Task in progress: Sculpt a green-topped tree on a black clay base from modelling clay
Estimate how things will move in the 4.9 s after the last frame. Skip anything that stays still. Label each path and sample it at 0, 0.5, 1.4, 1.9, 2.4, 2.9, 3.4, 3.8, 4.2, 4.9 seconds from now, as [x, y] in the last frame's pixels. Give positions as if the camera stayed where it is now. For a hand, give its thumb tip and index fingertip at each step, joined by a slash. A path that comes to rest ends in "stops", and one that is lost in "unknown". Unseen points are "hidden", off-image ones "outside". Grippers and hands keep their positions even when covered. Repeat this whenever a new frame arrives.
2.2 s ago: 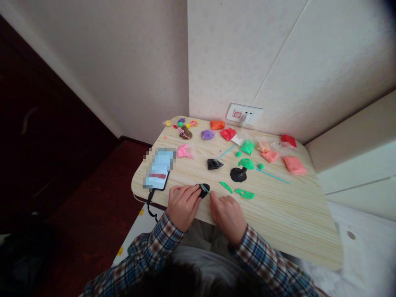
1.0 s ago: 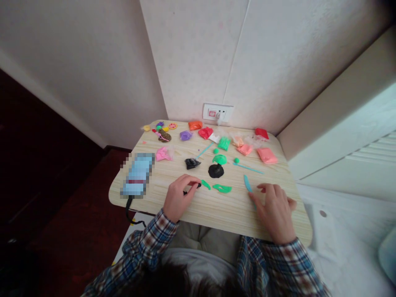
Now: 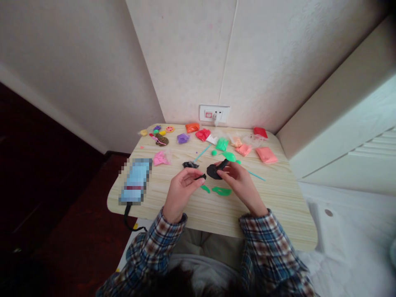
black clay tree with green top: [222, 166] [216, 173] [214, 171] [245, 129] hidden [234, 6] outside [261, 130] [229, 182] [226, 148]
left hand: [206, 180]/[202, 175] [211, 179]/[208, 177] [215, 176]/[211, 170] [243, 131]/[235, 131] unknown
right hand: [217, 170]/[216, 166] [219, 175]/[214, 174] [219, 172]/[212, 174] [252, 124]/[244, 136] unknown

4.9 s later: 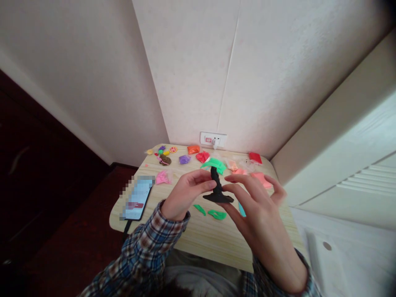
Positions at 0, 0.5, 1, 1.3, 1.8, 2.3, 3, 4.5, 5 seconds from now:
black clay tree with green top: [217, 182] [215, 183] [208, 184] [216, 191] [207, 192] [213, 191] stops
wide green clay scrap: [217, 214] [217, 214] [217, 214] [217, 214] [217, 214] [217, 214] [217, 214] [216, 218] [208, 217]
left hand: [222, 182]/[218, 179] [219, 182]/[216, 180] [210, 187]/[209, 181] [216, 190]/[216, 188] [208, 189]/[212, 185] [207, 188]/[214, 187] [208, 189]/[213, 184] [174, 221]/[178, 215] [173, 219]/[176, 218]
right hand: [219, 196]/[221, 192] [220, 196]/[219, 195] [230, 199]/[228, 194] [236, 205]/[233, 203] [225, 213]/[222, 208] [228, 210]/[224, 205] [214, 194]/[211, 184] [218, 220]/[215, 215] [206, 217]/[203, 215]

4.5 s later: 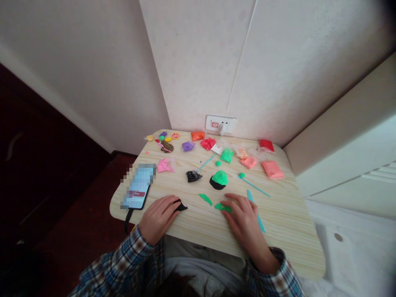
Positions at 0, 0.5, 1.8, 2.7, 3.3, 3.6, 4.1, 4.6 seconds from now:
flat piece of black clay: [180, 206] [178, 203] [194, 197] [206, 196] [208, 195] [208, 194] [208, 196] [218, 198]
wide green clay scrap: [223, 207] [213, 206] [253, 193] stops
narrow green clay scrap: [206, 199] [204, 196] [246, 191] [244, 190] [247, 188] stops
left hand: [178, 210]/[182, 203] [176, 208]/[180, 207] [192, 192]/[193, 192] [207, 197]/[205, 194] [209, 196]/[204, 192] [209, 195]/[205, 192] [208, 195]/[205, 193] [217, 197]/[212, 197]
right hand: [225, 209]/[221, 204] [212, 207]/[209, 204] [251, 191]/[250, 193] [248, 190]/[244, 188] [263, 185]/[260, 183] [267, 185]/[268, 181] [262, 187]/[254, 190] [223, 203]/[221, 199]

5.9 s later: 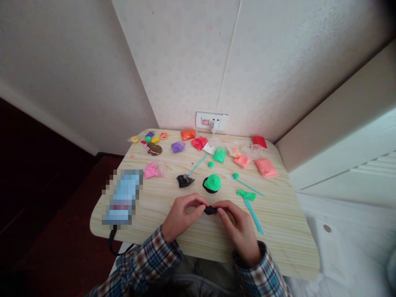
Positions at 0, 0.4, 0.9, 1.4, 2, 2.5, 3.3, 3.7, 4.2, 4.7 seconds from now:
flat piece of black clay: [210, 210] [205, 203] [204, 208] [208, 204] [211, 197] stops
left hand: [205, 207]/[209, 208] [203, 203]/[205, 201] [204, 204]/[203, 201] [206, 200]/[207, 198] [205, 194]/[207, 194] [204, 192]/[205, 192] [225, 231]/[212, 194] [222, 234]/[213, 195] [223, 228]/[218, 194] [219, 237]/[214, 199]
right hand: [217, 208]/[212, 209] [215, 197]/[217, 190] [218, 186]/[215, 182] [215, 201]/[215, 202] [217, 193]/[218, 196] [220, 192]/[220, 195] [231, 197]/[223, 188] [236, 203]/[227, 194] [230, 192]/[225, 185] [225, 217]/[216, 194]

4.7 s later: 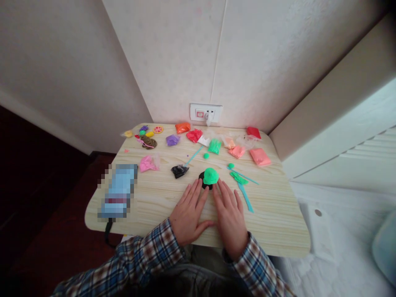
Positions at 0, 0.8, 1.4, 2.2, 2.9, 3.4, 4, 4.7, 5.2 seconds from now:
black clay tree with green top: [210, 177] [215, 169] [215, 93] [196, 60] [192, 69] [197, 64] [197, 71] [201, 66] [198, 67]
left hand: [215, 224]/[210, 189] [185, 193]/[190, 180] [209, 102]/[218, 76] [191, 75]/[191, 80] [196, 87]/[197, 87] [202, 78]/[203, 77] [205, 86]/[200, 93] [203, 88]/[203, 89] [201, 87]/[200, 93]
right hand: [220, 206]/[211, 184] [212, 172]/[209, 167] [220, 105]/[210, 106] [199, 73]/[192, 82] [191, 83]/[187, 89] [194, 80]/[194, 96] [193, 91]/[197, 105] [196, 83]/[194, 95] [198, 80]/[203, 101]

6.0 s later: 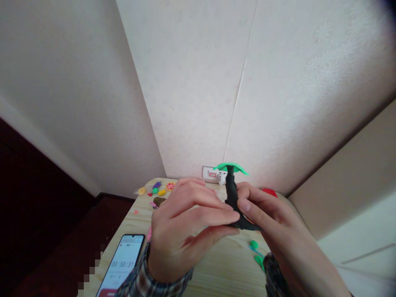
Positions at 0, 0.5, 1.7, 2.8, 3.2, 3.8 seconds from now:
left hand: [244, 225]/[242, 221] [253, 242]/[241, 218] [244, 232]/[240, 224] [241, 223]/[240, 211] [232, 216]/[240, 218] [232, 216]/[241, 214]
right hand: [232, 200]/[237, 216] [233, 198]/[225, 196] [236, 197]/[239, 210] [236, 200]/[238, 208] [236, 199]/[239, 206] [240, 204]/[240, 209]

